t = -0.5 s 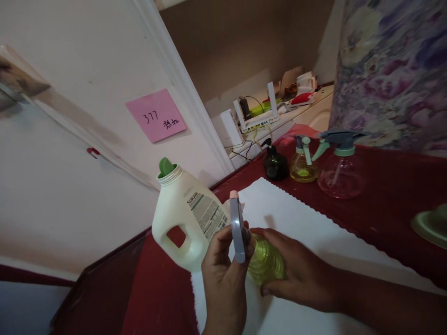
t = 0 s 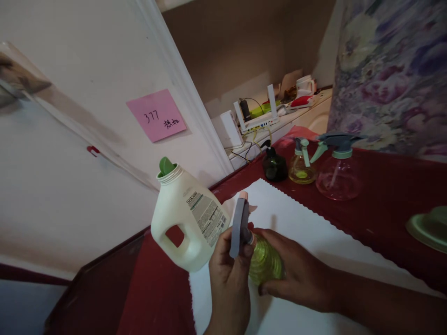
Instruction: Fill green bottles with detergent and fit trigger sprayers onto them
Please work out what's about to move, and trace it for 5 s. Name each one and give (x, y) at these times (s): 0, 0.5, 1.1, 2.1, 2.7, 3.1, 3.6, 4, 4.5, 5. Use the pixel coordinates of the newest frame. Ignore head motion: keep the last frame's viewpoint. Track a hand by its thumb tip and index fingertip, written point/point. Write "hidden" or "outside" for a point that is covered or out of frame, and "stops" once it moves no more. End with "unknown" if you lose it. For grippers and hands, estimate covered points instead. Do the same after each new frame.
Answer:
ribbed green bottle: (265, 262) (266, 263) (267, 263) (266, 263) (266, 264) (266, 263) (261, 270) (250, 263) (254, 270) (255, 270)
grey and peach trigger sprayer: (241, 224) (243, 225) (252, 230) (238, 234) (241, 229) (241, 228) (245, 225) (244, 234) stops
left hand: (247, 240)/(244, 232) (254, 241)/(245, 234) (256, 241)/(247, 232) (249, 245)/(245, 232) (246, 243)/(241, 232) (247, 238)/(252, 232) (245, 240)/(255, 229) (256, 246)/(249, 232) (252, 244)/(253, 230) (255, 241)/(248, 229)
right hand: (264, 291)/(244, 235) (264, 288)/(247, 235) (263, 288)/(245, 245) (263, 286)/(246, 234) (264, 286)/(242, 232) (262, 287)/(244, 234) (264, 233)/(234, 216) (245, 236)/(219, 239) (245, 233)/(220, 233) (244, 234)/(226, 236)

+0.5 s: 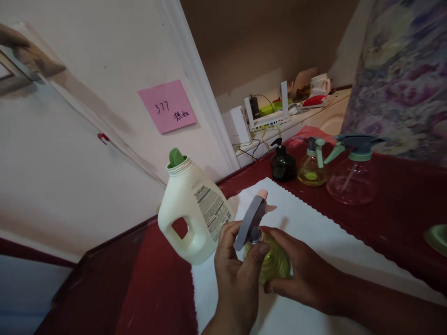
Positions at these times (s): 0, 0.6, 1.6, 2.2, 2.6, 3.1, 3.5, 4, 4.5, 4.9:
ribbed green bottle: (272, 261) (273, 261) (273, 261) (273, 261) (272, 261) (270, 267) (258, 260) (263, 267) (264, 267) (260, 268)
grey and peach trigger sprayer: (253, 221) (261, 226) (246, 230) (250, 225) (250, 224) (255, 221) (255, 230) (253, 229) (254, 229) (255, 222)
left hand: (265, 237)/(255, 230) (266, 238)/(256, 229) (259, 241)/(253, 228) (255, 239)/(249, 228) (257, 234)/(262, 229) (255, 236)/(264, 226) (265, 243)/(258, 228) (262, 241)/(263, 226) (265, 238)/(257, 225) (246, 233)/(260, 229)
right hand: (268, 285)/(253, 232) (268, 286)/(251, 242) (269, 283)/(253, 231) (269, 284)/(249, 228) (268, 284)/(251, 230) (275, 230)/(247, 210) (256, 232)/(229, 233) (255, 229)/(230, 226) (254, 230)/(235, 231) (267, 206)/(251, 176)

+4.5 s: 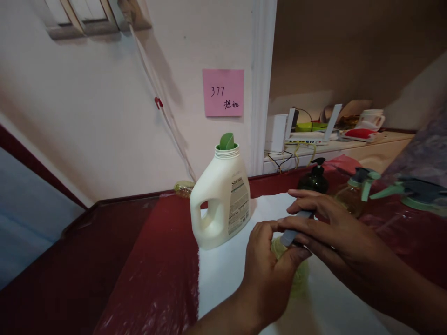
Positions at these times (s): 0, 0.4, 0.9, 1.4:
ribbed green bottle: (295, 270) (295, 269) (293, 270) (294, 260)
grey and peach trigger sprayer: (294, 231) (297, 225) (294, 223) (294, 215)
left hand: (303, 243)/(293, 229) (287, 232)/(298, 233) (293, 237)/(294, 229) (280, 232)/(272, 220)
right hand: (296, 232)/(275, 226) (327, 212)/(319, 178) (301, 305)/(280, 239) (286, 282)/(280, 235)

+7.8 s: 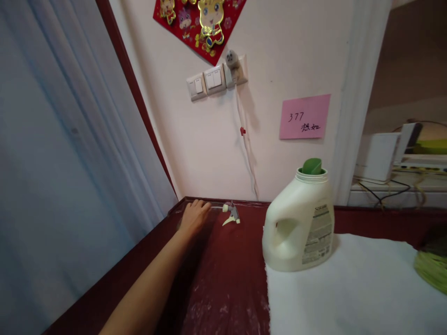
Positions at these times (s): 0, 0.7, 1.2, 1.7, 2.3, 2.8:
ribbed green bottle: hidden (206, 252) (303, 287) (342, 294) (387, 304) (399, 313)
grey and mint trigger sprayer: (231, 213) (278, 307) outside outside outside outside
left hand: (211, 213)/(209, 206) (210, 254)/(221, 252) (297, 284)/(315, 290) (325, 262)/(311, 241) (368, 261)/(335, 239) (383, 274)/(361, 259)

